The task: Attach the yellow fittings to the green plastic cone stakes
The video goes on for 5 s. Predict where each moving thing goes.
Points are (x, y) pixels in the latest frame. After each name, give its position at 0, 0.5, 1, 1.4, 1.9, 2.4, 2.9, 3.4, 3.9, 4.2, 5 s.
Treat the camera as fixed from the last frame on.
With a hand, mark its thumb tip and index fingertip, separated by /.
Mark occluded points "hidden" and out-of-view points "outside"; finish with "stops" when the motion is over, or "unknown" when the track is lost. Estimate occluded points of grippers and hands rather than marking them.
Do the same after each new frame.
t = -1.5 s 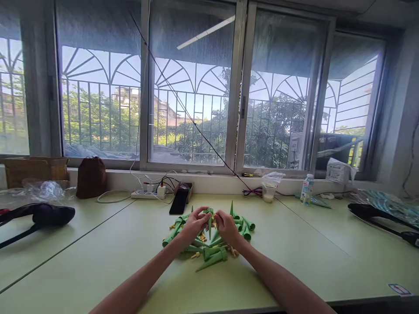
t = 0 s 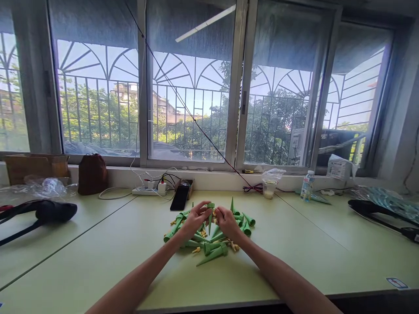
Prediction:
green plastic cone stake: (210, 215) (210, 215) (210, 215) (209, 217) (206, 222) (207, 230) stops
left hand: (213, 210)/(213, 205) (212, 210)/(213, 204) (211, 210)/(211, 206) (213, 209)/(213, 206) (210, 212)/(210, 209) (209, 221)/(209, 217) (207, 219)/(208, 216) (208, 215)/(209, 217) stops
right hand: (216, 209)/(218, 219) (216, 210)/(218, 219) (215, 210)/(217, 219) (214, 211)/(217, 220) (222, 205)/(223, 212) (219, 215)/(218, 215) (221, 216)/(219, 217) (225, 220)/(222, 223) (224, 222)/(223, 225) (224, 223)/(221, 225) (223, 226)/(220, 224)

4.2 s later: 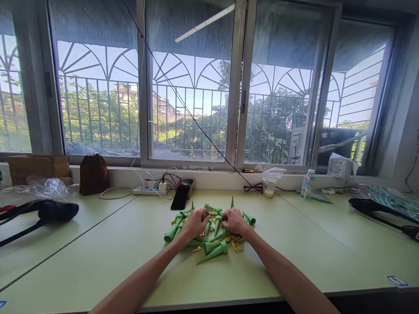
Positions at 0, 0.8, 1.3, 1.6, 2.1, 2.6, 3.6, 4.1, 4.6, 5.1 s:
green plastic cone stake: (208, 228) (208, 228) (208, 228) (207, 226) (207, 224) (207, 223) (205, 216) stops
left hand: (209, 216)/(210, 218) (210, 217)/(211, 219) (210, 216)/(211, 219) (211, 218)/(211, 218) (210, 228)/(213, 219) (208, 227)/(213, 218) (209, 213)/(212, 207) (209, 214)/(212, 207) (211, 215)/(213, 209) (213, 215)/(215, 210)
right hand: (224, 222)/(222, 224) (224, 225)/(220, 223) (222, 223)/(221, 224) (222, 211)/(221, 214) (217, 213)/(216, 216) (217, 216)/(214, 216) (216, 212)/(211, 214) (216, 210)/(213, 213) (215, 213)/(212, 216) (215, 212)/(213, 217)

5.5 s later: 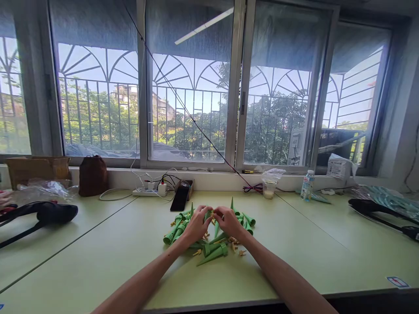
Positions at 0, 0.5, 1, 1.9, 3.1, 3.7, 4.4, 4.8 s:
right hand: (214, 215)/(213, 216) (215, 215)/(213, 217) (215, 215)/(213, 218) (214, 215)/(215, 220) (214, 216)/(215, 220) (214, 214)/(216, 222) stops

